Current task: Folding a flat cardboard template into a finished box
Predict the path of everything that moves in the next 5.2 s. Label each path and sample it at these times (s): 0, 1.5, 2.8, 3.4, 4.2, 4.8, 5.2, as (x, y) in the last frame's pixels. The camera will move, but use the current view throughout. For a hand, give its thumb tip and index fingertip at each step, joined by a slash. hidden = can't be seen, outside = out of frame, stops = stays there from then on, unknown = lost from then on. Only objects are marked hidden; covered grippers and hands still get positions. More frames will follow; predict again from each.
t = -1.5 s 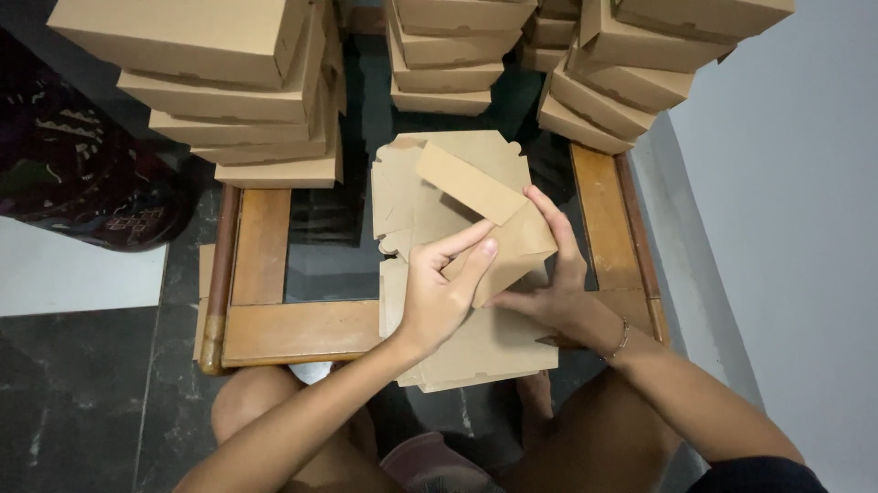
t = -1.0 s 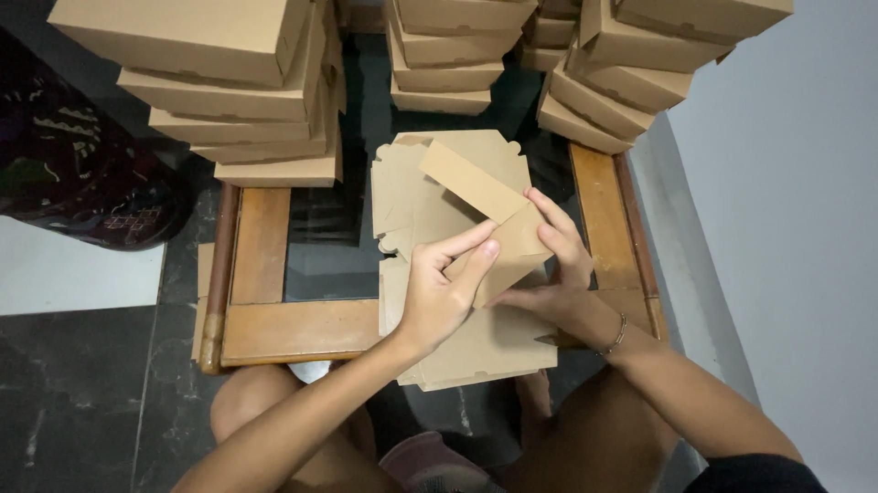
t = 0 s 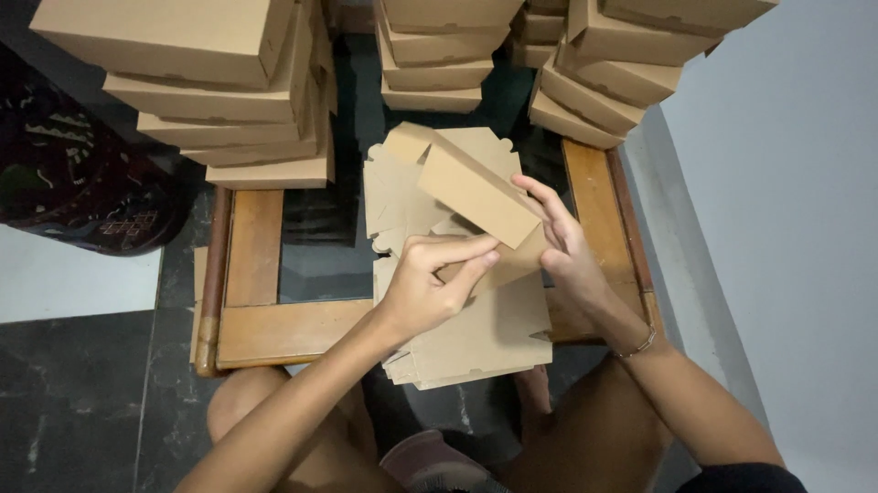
brown cardboard box: (477, 208) (511, 191) (454, 207) stops
left hand: (486, 257)/(504, 237) (501, 268)/(496, 274) (501, 264)/(482, 195) (461, 212)/(466, 180) (473, 222)/(478, 216) (478, 224)/(479, 229) (477, 223)/(483, 226)
right hand: (548, 265)/(518, 176) (512, 294)/(592, 145) (583, 242)/(618, 160) (504, 246)/(519, 214) (504, 241)/(517, 230) (507, 235)/(524, 236) (514, 230)/(532, 237)

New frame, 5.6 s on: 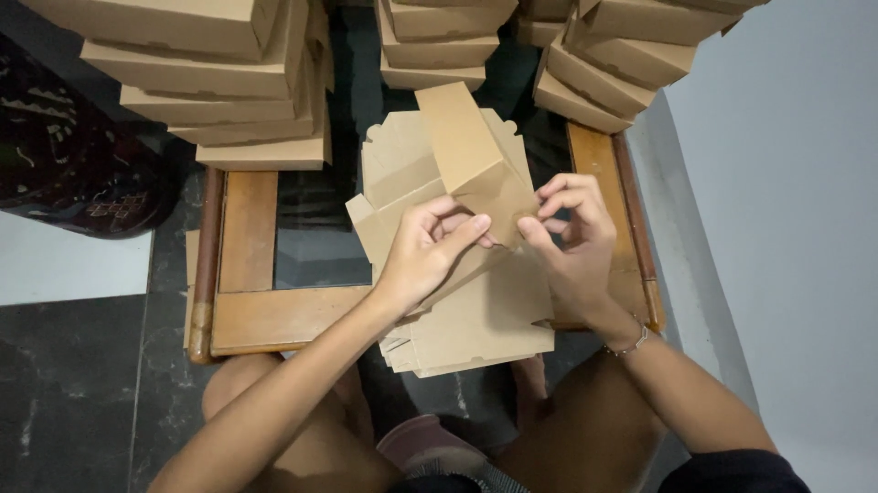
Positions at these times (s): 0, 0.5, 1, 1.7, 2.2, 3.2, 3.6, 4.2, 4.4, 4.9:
brown cardboard box: (456, 197) (499, 202) (501, 200) (505, 192) (506, 181) (506, 169) (504, 174) (501, 172) (509, 177) (570, 152)
left hand: (485, 218)/(492, 215) (504, 249)/(516, 219) (500, 248)/(518, 235) (490, 249)/(467, 284) (481, 247)/(492, 254) (491, 238)/(488, 244) (478, 236)/(482, 234) (490, 238)/(490, 241) (501, 254)/(503, 245) (440, 212)/(417, 174)
right hand: (522, 213)/(541, 214) (616, 269)/(569, 151) (588, 274)/(554, 152) (554, 285)/(580, 148) (527, 290)/(587, 146) (495, 261)/(591, 137) (515, 260)/(593, 140) (498, 268)/(586, 139) (495, 269)/(595, 141) (517, 265)/(697, 212)

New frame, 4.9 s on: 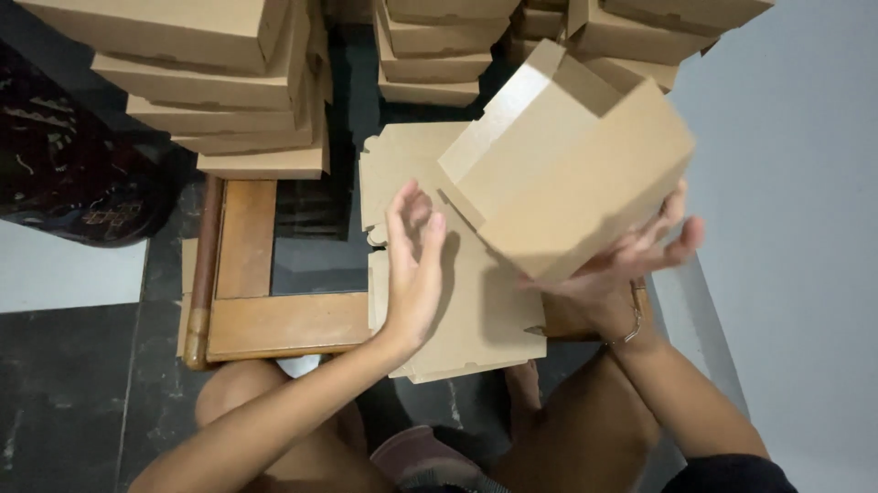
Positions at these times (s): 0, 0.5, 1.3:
brown cardboard box: (565, 164) (457, 140) (467, 205)
left hand: (439, 220)/(417, 184) (411, 180)/(368, 144) (404, 174)/(400, 140)
right hand: (515, 273)/(687, 223) (516, 300)/(575, 195) (536, 206)/(557, 197)

